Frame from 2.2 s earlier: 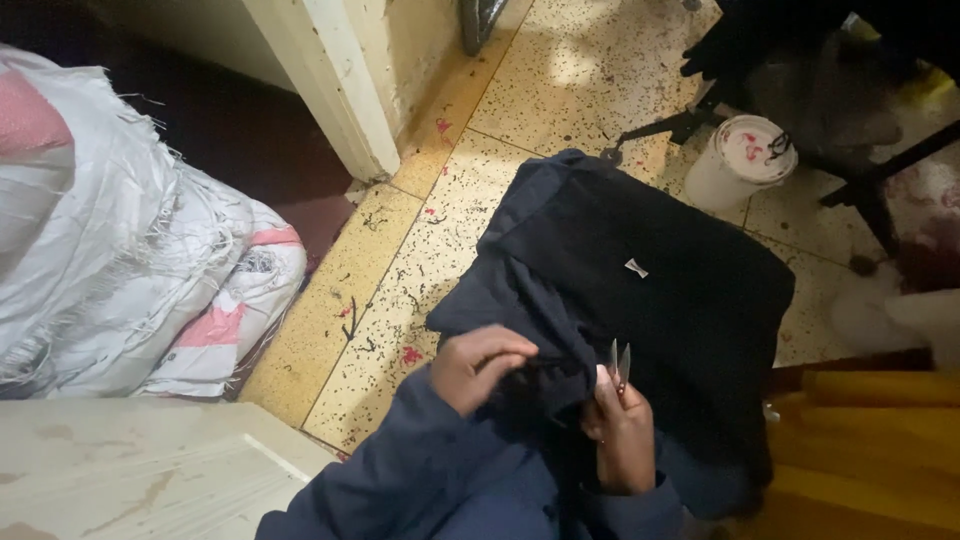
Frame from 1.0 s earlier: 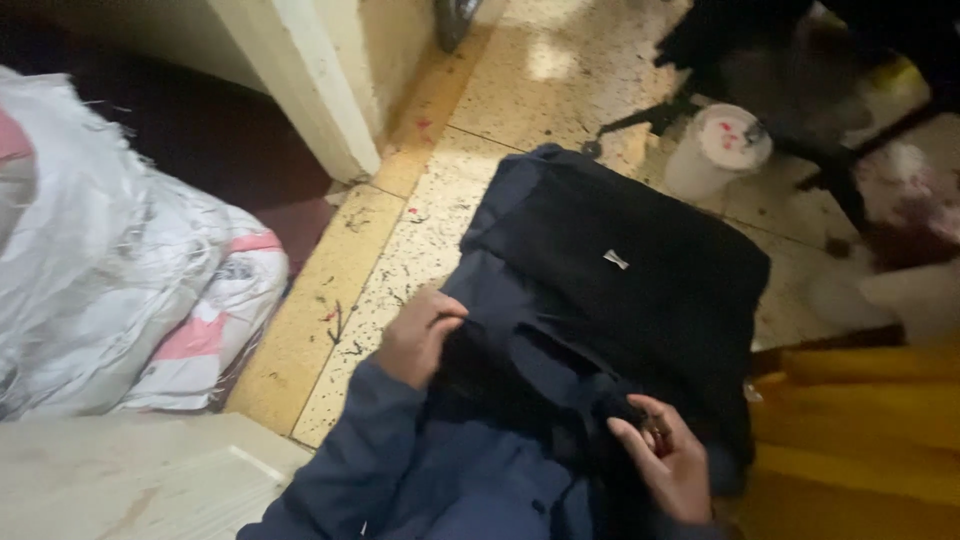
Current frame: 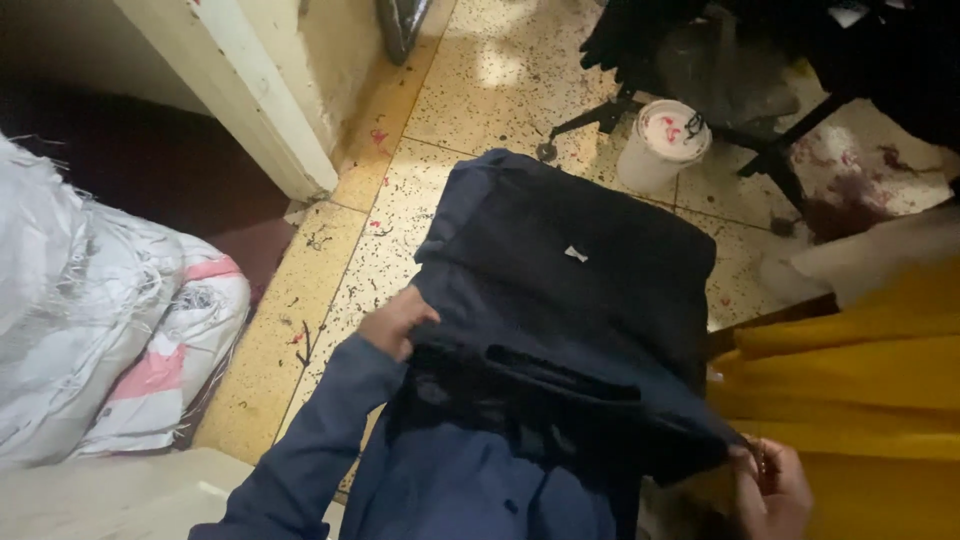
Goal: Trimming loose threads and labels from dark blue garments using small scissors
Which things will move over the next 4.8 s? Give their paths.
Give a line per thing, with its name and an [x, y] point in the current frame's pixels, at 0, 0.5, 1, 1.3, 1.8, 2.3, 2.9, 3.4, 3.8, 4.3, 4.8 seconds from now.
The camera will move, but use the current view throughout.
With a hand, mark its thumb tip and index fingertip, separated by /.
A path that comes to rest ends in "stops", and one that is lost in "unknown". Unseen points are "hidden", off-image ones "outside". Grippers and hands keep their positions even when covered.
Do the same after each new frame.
small thread snips: [762, 462] [817, 328] [725, 449] [682, 447] [658, 468] [675, 481] [639, 485] [639, 488] [575, 512] [604, 459] [612, 462]
dark navy garment with white label: [562, 368] [581, 257] [586, 265] stops
dark navy garment: hidden [516, 376] [542, 386] [573, 379] [568, 386] [570, 392] [562, 397] [563, 399] [571, 401] [566, 397] [561, 395]
left hand: [423, 323]/[436, 319] [442, 165]/[447, 139] [569, 448]/[554, 426] [556, 378]/[575, 375] [588, 432]/[578, 413] [568, 401]/[586, 395] [558, 425]/[577, 381] [564, 448]/[590, 395] [578, 447]/[596, 414] [568, 441]/[588, 404] [563, 444]/[584, 408]
right hand: [738, 450]/[749, 440] [801, 309]/[807, 314] [706, 428]/[692, 422] [652, 429]/[657, 417] [622, 450]/[628, 443] [631, 462]/[637, 445] [604, 445]/[600, 445] [597, 455]/[590, 456] [534, 497]/[552, 478] [581, 462]/[601, 439] [594, 461]/[603, 444]

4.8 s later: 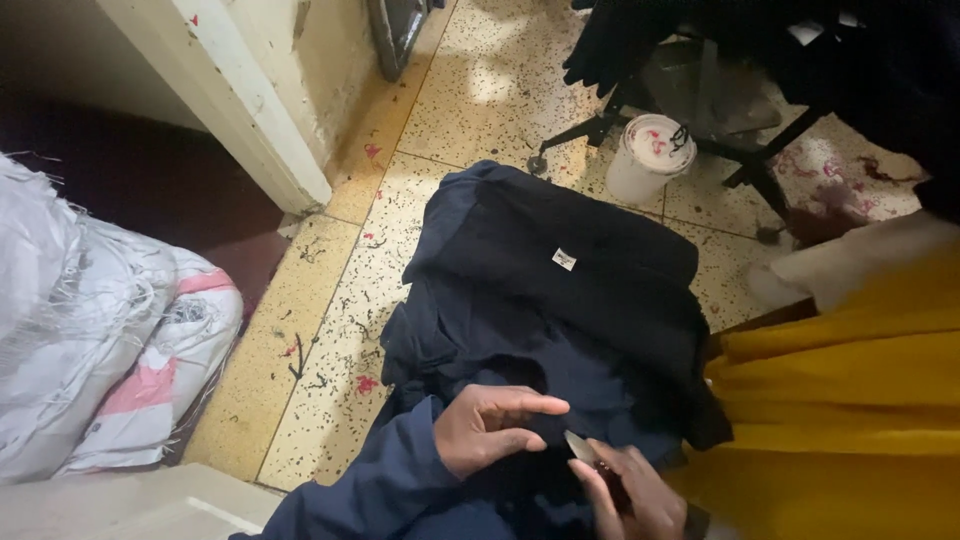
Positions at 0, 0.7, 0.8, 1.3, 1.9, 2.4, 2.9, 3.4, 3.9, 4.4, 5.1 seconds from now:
small thread snips: [593, 461] [623, 472] [606, 473] [628, 469] [573, 538] [608, 479] [598, 532] [558, 429] [573, 435] [592, 431] [619, 438]
left hand: [543, 442]/[565, 407] [549, 449]/[568, 396] [552, 451]/[570, 398] [551, 440]/[568, 399] [554, 448]/[567, 432] [529, 399]/[529, 413] [530, 391]/[528, 397] [533, 384]/[542, 376] [529, 374]/[541, 369] [545, 436]/[541, 425] [417, 327]/[392, 300]
right hand: [575, 460]/[584, 444] [586, 467]/[614, 434] [568, 469]/[601, 430] [597, 462]/[617, 440] [558, 517]/[541, 500] [573, 460]/[577, 460] [584, 491]/[577, 499] [531, 418]/[557, 408] [547, 428]/[546, 412] [565, 440]/[559, 421] [593, 439]/[588, 434]

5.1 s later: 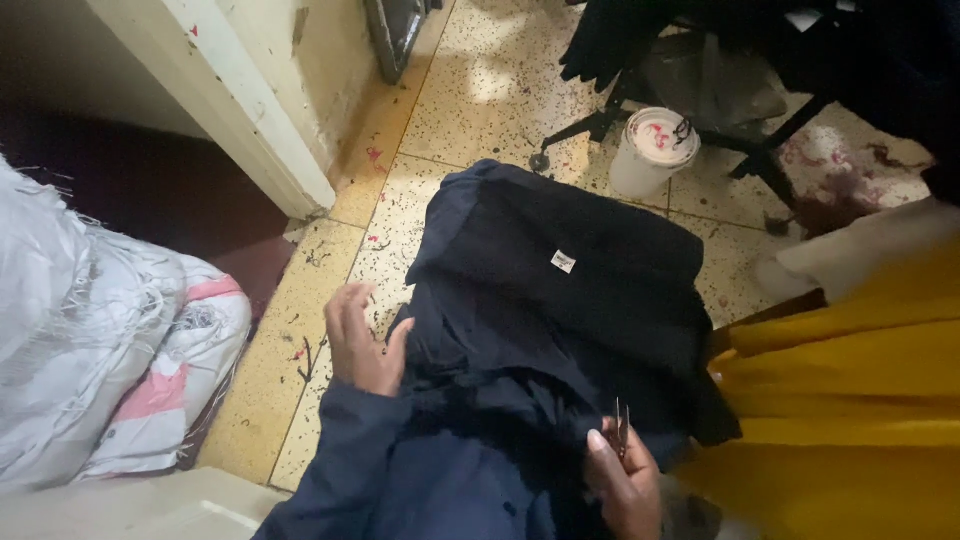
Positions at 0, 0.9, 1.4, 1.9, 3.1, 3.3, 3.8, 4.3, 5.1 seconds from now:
small thread snips: [621, 432] [588, 420] [533, 415] [537, 417] [525, 410] [524, 410] [525, 410] [520, 410] [531, 423]
dark navy garment: [533, 397] [494, 377] [484, 371] [487, 368] stops
left hand: [416, 324]/[391, 296] [445, 337]/[442, 355] [446, 333]/[457, 347] [469, 354]/[470, 363] [460, 356]/[462, 366] [460, 354]/[463, 364] [463, 358]/[465, 366] stops
right hand: [595, 433]/[590, 429] [574, 415]/[581, 406] [497, 410]/[513, 393] [508, 394]/[502, 409] [503, 416]/[512, 412] [501, 421]/[512, 407] [502, 419]/[511, 410] [501, 420]/[508, 413] [497, 425]/[519, 381]

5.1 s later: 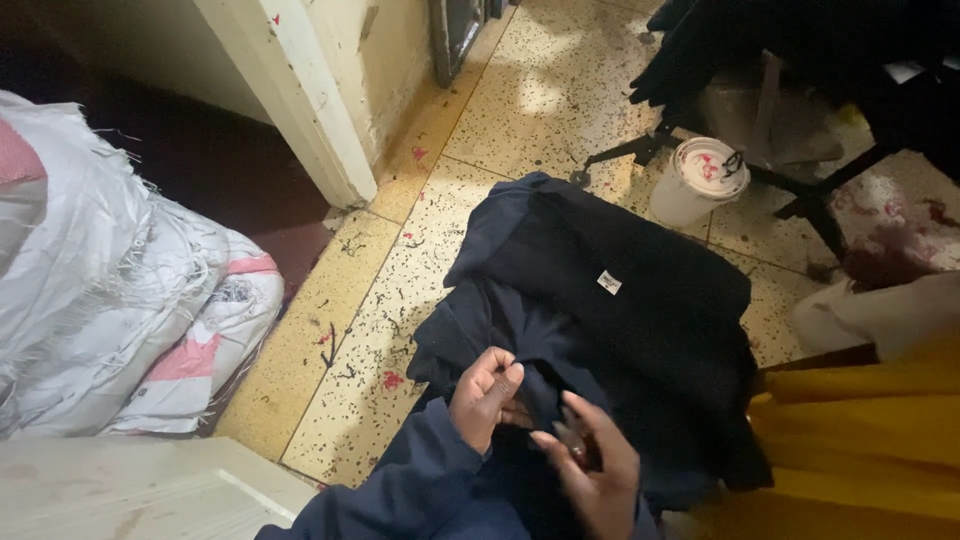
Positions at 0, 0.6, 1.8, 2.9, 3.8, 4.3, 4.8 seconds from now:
small thread snips: [576, 442] [561, 429] [569, 427] [571, 428] [592, 426] [574, 430] [589, 423]
left hand: [518, 369]/[516, 377] [525, 371]/[520, 377] [503, 352]/[510, 367] [503, 357]/[511, 369] stops
right hand: [540, 440]/[567, 399] [530, 428]/[544, 391] [550, 439]/[564, 417] [550, 439]/[565, 419] [569, 429]/[584, 413] [548, 443]/[569, 421] [566, 432]/[582, 414]

